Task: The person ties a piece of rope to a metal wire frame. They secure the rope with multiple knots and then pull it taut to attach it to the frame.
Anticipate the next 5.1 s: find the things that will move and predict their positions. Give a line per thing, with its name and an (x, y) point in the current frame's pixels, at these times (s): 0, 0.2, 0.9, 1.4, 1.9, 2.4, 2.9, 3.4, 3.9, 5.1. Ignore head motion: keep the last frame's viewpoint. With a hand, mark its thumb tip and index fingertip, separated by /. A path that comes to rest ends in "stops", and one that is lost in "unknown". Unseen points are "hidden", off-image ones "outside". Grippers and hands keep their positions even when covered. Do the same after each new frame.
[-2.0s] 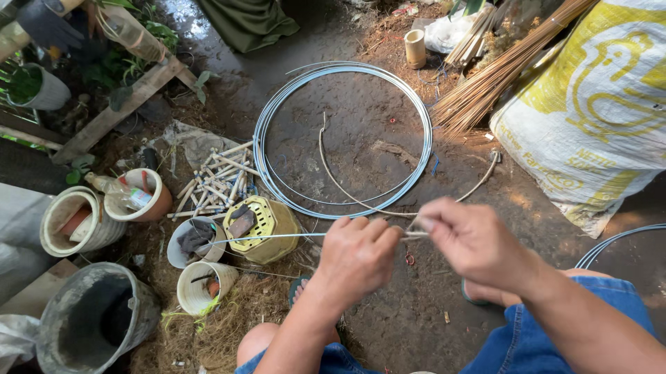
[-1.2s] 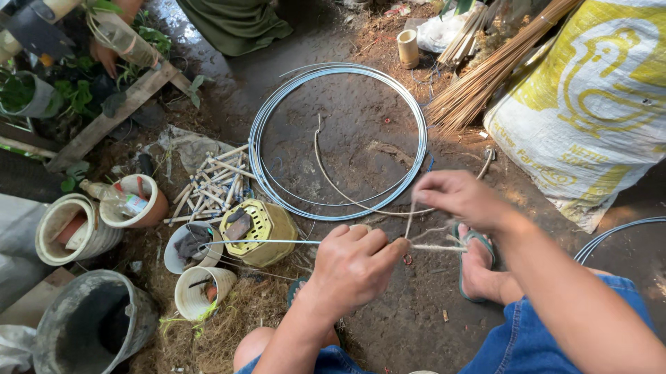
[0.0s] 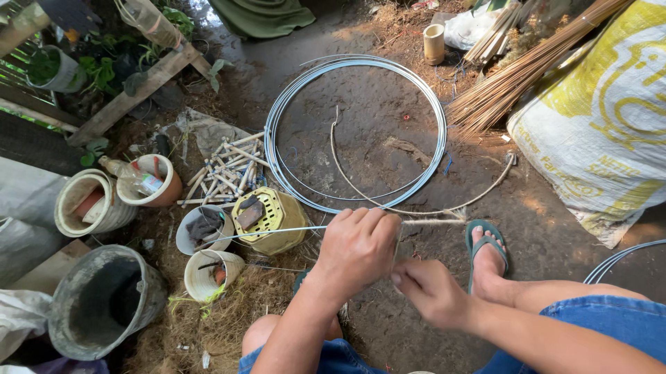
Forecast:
curved length of metal wire: (291, 230) (293, 229) (291, 233) (296, 231) (285, 230) (293, 213) (297, 228) (303, 231) (291, 237) (309, 239)
piece of jute twine: (399, 237) (420, 237) (410, 240) (427, 236) (400, 218) (418, 232) (417, 233) (424, 231) (438, 233) (431, 223)
left hand: (388, 235)/(392, 224) (398, 241)/(399, 234) (390, 236)/(393, 231) (395, 248)/(405, 234) (379, 231)/(376, 225) (391, 248)/(399, 236) (412, 252)/(397, 255) (411, 262)/(423, 249) (418, 267)/(426, 254) (421, 249)/(427, 236)
right hand: (398, 274)/(397, 280) (451, 260)/(444, 255) (434, 268)/(430, 264) (397, 235)/(397, 241) (390, 267)/(389, 267) (438, 221)/(427, 211) (421, 200)/(417, 194) (422, 199)/(419, 194) (446, 202)/(439, 204) (451, 185)/(438, 191)

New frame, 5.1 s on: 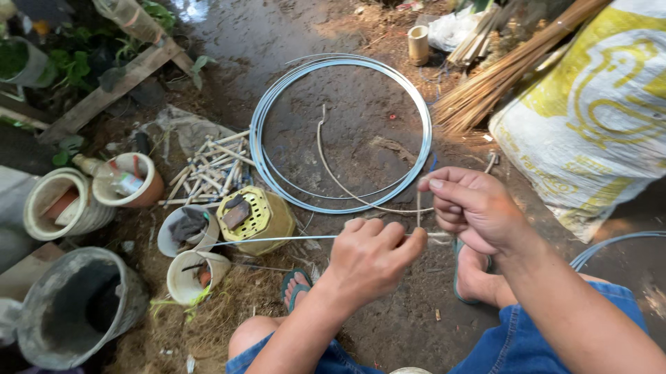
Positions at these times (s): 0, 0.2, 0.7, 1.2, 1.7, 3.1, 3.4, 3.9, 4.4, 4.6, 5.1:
curved length of metal wire: (297, 238) (280, 243) (297, 233) (277, 222) (274, 223) (303, 74) (325, 108) (345, 104) (326, 116) (323, 105) (371, 94)
piece of jute twine: (419, 220) (415, 210) (449, 228) (421, 207) (421, 219) hidden hidden hidden (412, 203) (414, 202) (399, 196)
left hand: (409, 247)/(416, 234) (399, 240)/(405, 225) (414, 250)/(419, 232) (409, 231)/(401, 236) (399, 239)/(379, 255) (483, 227)/(491, 216) (402, 209)/(419, 195) (411, 199)/(417, 188) (403, 198)/(405, 188) (407, 191)/(408, 188) (395, 187)/(396, 189)
right hand: (438, 183)/(426, 189) (457, 191)/(443, 196) (406, 233)/(405, 240) (458, 195)/(439, 192) (452, 189)/(448, 190) (482, 230)/(477, 196) (422, 219)/(422, 187) (423, 211)/(424, 180) (418, 212)/(413, 198) (420, 214)/(409, 210) (409, 204)/(397, 207)

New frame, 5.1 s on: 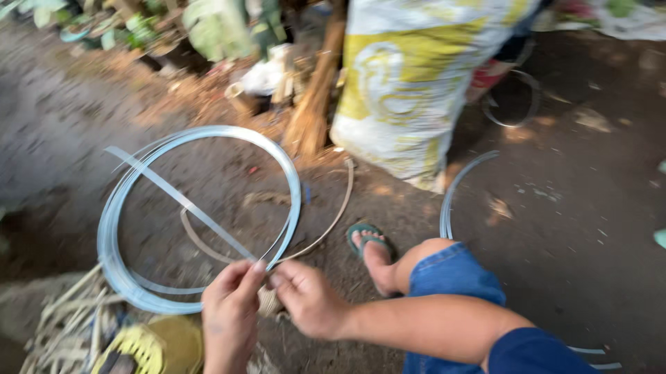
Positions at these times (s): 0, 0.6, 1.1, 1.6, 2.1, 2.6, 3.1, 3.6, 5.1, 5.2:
curved length of metal wire: (182, 201) (194, 226) (179, 286) (53, 330) (80, 296) (141, 235) (189, 180) (171, 182) (204, 245) (201, 251)
piece of jute twine: (266, 272) (268, 279) (252, 328) (219, 338) (212, 306) (247, 283) (274, 247) (299, 235) (292, 304) (294, 307)
left hand: (258, 266)/(263, 265) (256, 272)/(261, 273) (238, 312)/(242, 315) (201, 337)/(202, 341) (195, 304)/(198, 309) (231, 279)/(232, 282) (260, 240)/(261, 243) (285, 226)/(287, 228) (272, 293)/(279, 287) (273, 293)/(279, 289)
right hand: (276, 278)/(269, 285) (273, 282)/(275, 297) (272, 337)/(271, 361) (246, 354)/(244, 345) (240, 323)/(237, 316) (256, 294)/(257, 297) (283, 257)/(284, 258) (303, 239)/(301, 243) (304, 300)/(294, 316) (305, 303)/(292, 321)

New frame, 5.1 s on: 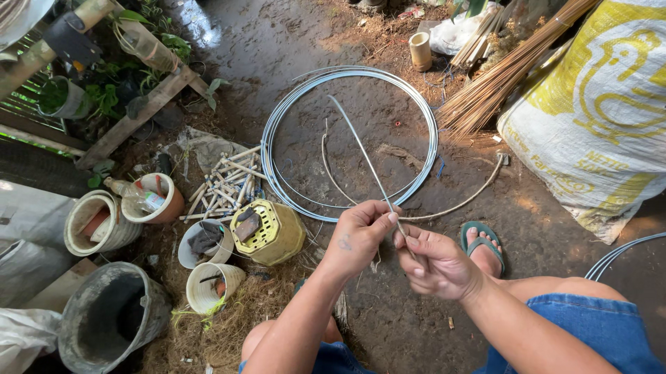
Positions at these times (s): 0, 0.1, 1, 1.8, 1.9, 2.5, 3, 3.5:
curved length of metal wire: (361, 146) (357, 150) (314, 112) (221, 125) (223, 127) (293, 135) (281, 87) (294, 86)
piece of jute twine: (404, 233) (404, 236) (376, 213) (357, 193) (359, 193) (373, 199) (368, 198) (364, 199)
left hand: (394, 214)/(399, 213) (394, 214)/(399, 215) (368, 202)/(371, 206) (345, 184)/(351, 188) (346, 184)/(351, 187) (363, 188)/(368, 189) (360, 187)/(363, 190) (353, 183)/(357, 187)
right hand: (415, 237)/(401, 243) (415, 239)/(397, 245) (386, 225)/(380, 229) (369, 203)/(366, 197) (367, 205)/(366, 203) (385, 210)/(376, 219) (384, 220)/(377, 205) (376, 206)/(367, 221)

